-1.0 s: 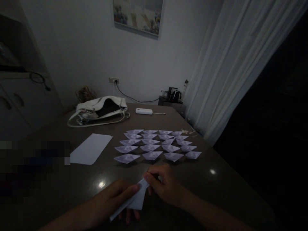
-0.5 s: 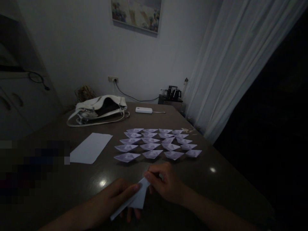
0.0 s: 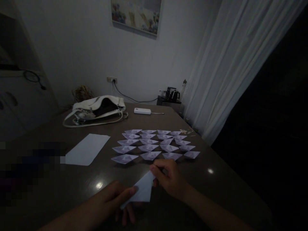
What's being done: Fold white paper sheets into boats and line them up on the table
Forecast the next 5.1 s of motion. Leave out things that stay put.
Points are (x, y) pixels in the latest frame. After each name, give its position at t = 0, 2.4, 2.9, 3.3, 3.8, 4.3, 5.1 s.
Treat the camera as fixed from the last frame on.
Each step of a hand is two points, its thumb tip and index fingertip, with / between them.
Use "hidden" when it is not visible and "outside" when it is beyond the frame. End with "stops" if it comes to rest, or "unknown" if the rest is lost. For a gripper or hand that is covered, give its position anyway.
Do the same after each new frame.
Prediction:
partly folded white paper sheet: (142, 191) (130, 205) (141, 187) (146, 180) (157, 157) (143, 175) (145, 177)
left hand: (139, 187)/(136, 213) (139, 189)/(128, 210) (139, 185)/(136, 205) (137, 186)/(136, 204) (136, 188)/(135, 205) (133, 172)/(134, 183) (132, 184)/(135, 184)
right hand: (148, 169)/(153, 183) (138, 178)/(146, 193) (149, 163)/(154, 177) (153, 157)/(158, 171) (167, 142)/(168, 154) (153, 155)/(155, 168) (136, 181)/(136, 181)

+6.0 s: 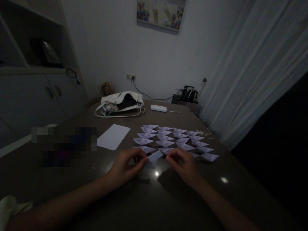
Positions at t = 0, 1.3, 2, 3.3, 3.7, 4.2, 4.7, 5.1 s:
partly folded white paper sheet: (153, 159) (148, 174) (146, 175) (144, 175) (140, 169) (152, 158) (150, 151) (152, 155)
left hand: (147, 159)/(146, 162) (149, 169)/(145, 170) (145, 160)/(139, 167) (138, 150)/(132, 160) (130, 145)/(123, 157) (152, 156)/(144, 168) (147, 151)/(143, 163) (153, 163)/(149, 178)
right hand: (168, 157)/(169, 159) (156, 172)/(158, 175) (177, 155)/(181, 165) (143, 188)/(140, 170) (143, 170)/(139, 169) (155, 147)/(152, 150) (151, 153)/(151, 156) (149, 160)/(150, 177)

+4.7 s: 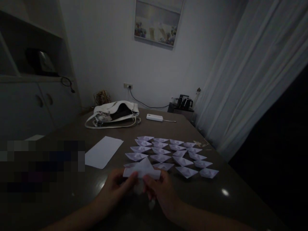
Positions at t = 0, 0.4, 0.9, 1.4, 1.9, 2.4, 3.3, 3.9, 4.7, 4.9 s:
partly folded white paper sheet: (142, 170) (145, 176) (144, 176) (140, 185) (142, 177) (146, 180) (141, 184) (141, 187) (142, 190) (143, 192)
left hand: (139, 172)/(135, 186) (145, 188)/(141, 207) (146, 185)/(135, 205) (147, 190)/(142, 202) (137, 185)/(150, 177) (130, 190)/(151, 166) (142, 185)/(146, 171) (139, 179)/(145, 173) (142, 179)/(142, 175) (143, 181)/(143, 176)
right hand: (144, 174)/(144, 176) (141, 184)/(141, 206) (151, 172)/(157, 196) (155, 169)/(162, 192) (148, 175)/(148, 178) (150, 171)/(149, 174) (144, 178)/(147, 181) (145, 179)/(147, 180) (156, 165)/(149, 173) (151, 168)/(149, 174)

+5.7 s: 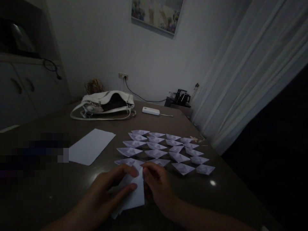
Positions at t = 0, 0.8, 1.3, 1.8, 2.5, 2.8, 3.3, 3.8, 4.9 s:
partly folded white paper sheet: (134, 194) (135, 196) (135, 198) (135, 199) (129, 204) (127, 205) (127, 207) stops
left hand: (134, 183)/(135, 176) (134, 185)/(136, 179) (135, 186)/(137, 182) (134, 187)/(137, 181) (136, 180)/(126, 178) (135, 181)/(127, 178) (134, 183)/(128, 179) (133, 183)/(127, 178) (131, 181)/(125, 179)
right hand: (143, 169)/(139, 172) (141, 169)/(139, 176) (140, 169)/(141, 178) (138, 173)/(142, 180) (138, 173)/(139, 183) (137, 174)/(139, 181) (137, 180)/(139, 182) (134, 184)/(139, 187) (134, 193)/(139, 190)

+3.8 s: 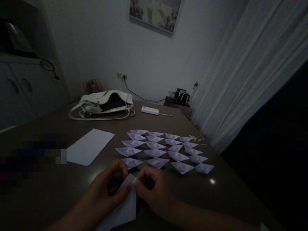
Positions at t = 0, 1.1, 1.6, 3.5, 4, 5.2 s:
partly folded white paper sheet: (125, 207) (124, 207) (124, 207) (136, 187) (133, 174) (138, 188)
left hand: (131, 182)/(126, 178) (130, 181)/(124, 179) (133, 182)/(127, 180) (132, 170)/(131, 170) (130, 173)/(131, 167) (133, 169)/(133, 176)
right hand: (133, 184)/(138, 187) (132, 193)/(138, 189) (136, 191)/(138, 187) (138, 172)/(140, 177) (142, 166)/(144, 165) (139, 167)/(136, 170)

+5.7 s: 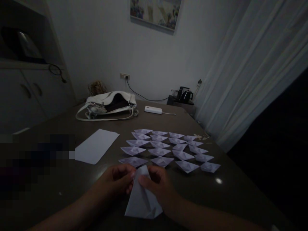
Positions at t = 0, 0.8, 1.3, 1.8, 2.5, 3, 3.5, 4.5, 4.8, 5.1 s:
partly folded white paper sheet: (142, 198) (139, 206) (144, 198) (144, 198) (141, 202) (142, 201) (141, 202) (139, 208) (138, 213) (139, 209)
left hand: (142, 175)/(137, 179) (141, 179)/(135, 183) (140, 173)/(140, 175) (141, 176)/(139, 180) (135, 185)/(133, 188) (139, 179)/(133, 189) (138, 182)/(134, 187) (140, 178)/(134, 184) (135, 186)/(131, 188) (138, 178)/(134, 185)
right hand: (139, 177)/(136, 180) (135, 185)/(137, 183) (141, 172)/(141, 177) (140, 175)/(143, 181) (139, 181)/(143, 185) (137, 180)/(141, 179) (137, 182)/(140, 180) (132, 189)/(136, 188) (131, 193)/(137, 194) (132, 188)/(137, 188)

